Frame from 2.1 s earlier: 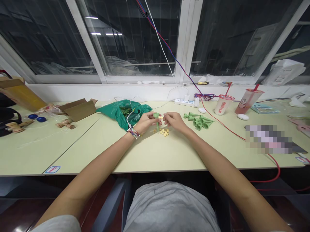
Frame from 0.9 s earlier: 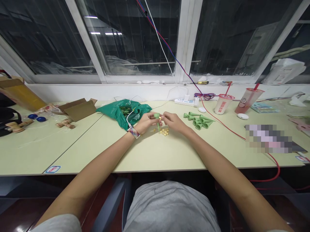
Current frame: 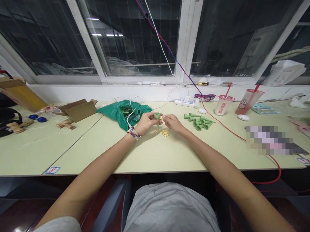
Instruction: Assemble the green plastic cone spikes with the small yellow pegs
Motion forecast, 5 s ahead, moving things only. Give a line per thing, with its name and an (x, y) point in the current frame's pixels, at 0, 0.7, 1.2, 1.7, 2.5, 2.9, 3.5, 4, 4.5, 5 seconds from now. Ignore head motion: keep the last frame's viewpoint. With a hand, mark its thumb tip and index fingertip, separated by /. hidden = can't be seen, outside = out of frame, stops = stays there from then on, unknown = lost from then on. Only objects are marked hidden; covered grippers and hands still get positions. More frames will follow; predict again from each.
green plastic cone spike: (158, 119) (158, 119) (159, 120) (159, 119) (159, 119) (159, 118) (158, 118) (159, 119) (156, 114) (165, 116)
left hand: (164, 123)/(163, 116) (165, 123)/(163, 115) (164, 121)/(163, 116) (165, 120)/(163, 116) (165, 121)/(163, 117) (165, 121)/(162, 116) (164, 120)/(162, 116) (165, 122)/(163, 119) (161, 112)/(154, 113) (153, 111)/(149, 111)
right hand: (162, 115)/(167, 122) (162, 115)/(166, 120) (163, 115)/(166, 120) (163, 113)/(166, 119) (163, 114)/(165, 121) (161, 112)/(165, 119) (161, 113)/(164, 120) (162, 115)/(165, 121) (160, 119)/(163, 117) (171, 117)/(170, 117)

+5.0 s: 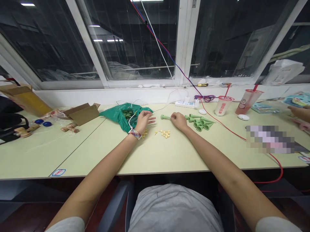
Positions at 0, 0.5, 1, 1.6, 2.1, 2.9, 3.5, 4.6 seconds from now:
green plastic cone spike: hidden hidden (206, 117) (200, 109) (152, 114) (144, 112) (159, 118) (161, 120)
small yellow peg: hidden hidden hidden hidden hidden (148, 129) (163, 115) (163, 117)
left hand: (153, 113)/(150, 113) (154, 116)/(153, 115) (154, 116)/(153, 114) (157, 115)/(155, 114) (150, 110)/(150, 111) (142, 108)/(142, 109) (158, 116)/(157, 114) (161, 120)/(160, 115)
right hand: (172, 118)/(171, 118) (174, 117)/(172, 114) (209, 116)/(204, 116) (200, 111)/(199, 108) (152, 112)/(155, 113) (152, 130)/(149, 130) (163, 115)/(164, 115) (162, 118)/(164, 118)

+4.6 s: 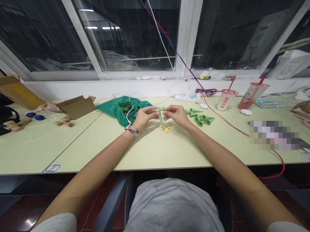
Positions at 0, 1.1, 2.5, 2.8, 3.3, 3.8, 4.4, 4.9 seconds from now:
right hand: (162, 113)/(163, 113) (163, 112)/(165, 112) (165, 112)/(166, 112) (170, 124)/(169, 125) (171, 123)/(169, 124) (167, 113)/(167, 112) (166, 114)/(166, 113) (164, 115)/(165, 114)

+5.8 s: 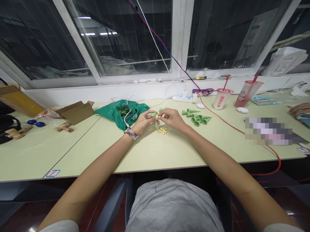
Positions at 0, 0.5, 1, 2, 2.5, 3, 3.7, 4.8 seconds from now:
right hand: (159, 118)/(158, 118) (160, 117)/(160, 115) (159, 114)/(161, 117) (158, 114)/(163, 119) (160, 114)/(164, 120) (159, 115)/(162, 121) (160, 114)/(162, 121) (160, 109)/(161, 120)

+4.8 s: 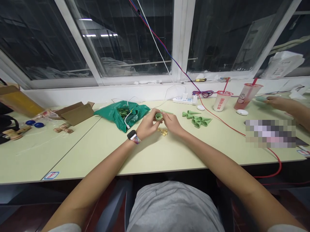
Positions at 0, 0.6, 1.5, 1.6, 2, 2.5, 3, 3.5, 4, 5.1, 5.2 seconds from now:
green plastic cone spike: (159, 117) (161, 121) (158, 119) (159, 118) (161, 118) (160, 118) (155, 112) (165, 116) stops
left hand: (164, 122)/(161, 115) (165, 120)/(162, 123) (163, 119)/(162, 119) (162, 118)/(162, 120) (164, 120)/(161, 123) (162, 118)/(162, 121) (156, 113)/(153, 114) (153, 114)/(151, 114) (154, 115)/(152, 115) stops
right hand: (162, 111)/(162, 122) (163, 114)/(165, 121) (161, 111)/(163, 121) (163, 110)/(164, 120) (162, 111)/(164, 121) (162, 112)/(164, 120) (159, 119)/(160, 120) (172, 117)/(171, 118) (176, 116)/(173, 117) (188, 114)/(187, 111) (189, 114)/(188, 110)

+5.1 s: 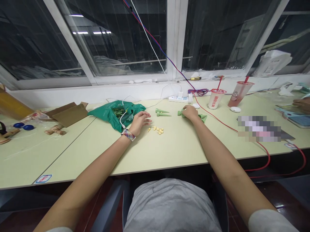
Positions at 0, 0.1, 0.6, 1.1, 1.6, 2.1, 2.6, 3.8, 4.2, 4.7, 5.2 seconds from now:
green plastic cone spike: (185, 111) (184, 110) (177, 105) (155, 117) (133, 112) (134, 113) (142, 114) (151, 117) (152, 118) (150, 116) (150, 116)
small yellow peg: hidden hidden hidden hidden hidden (142, 137) (150, 123) (154, 114) (155, 115) (155, 113) (154, 112)
left hand: (150, 115)/(149, 115) (150, 116)/(149, 115) (151, 115)/(149, 114) (155, 114)/(155, 109) (131, 104)/(133, 105) (131, 106)/(134, 107) (142, 108)/(144, 106) (151, 115)/(152, 109) (152, 117)/(152, 111) (151, 115)/(150, 110) (150, 115)/(147, 112)
right hand: (184, 112)/(183, 109) (184, 112)/(183, 109) (177, 103)/(177, 99) (154, 116)/(155, 110) (144, 133)/(138, 127) (144, 138)/(141, 139) (150, 125)/(151, 122) (155, 114)/(154, 115) (155, 116)/(155, 116) (156, 114)/(158, 113) (156, 113)/(154, 112)

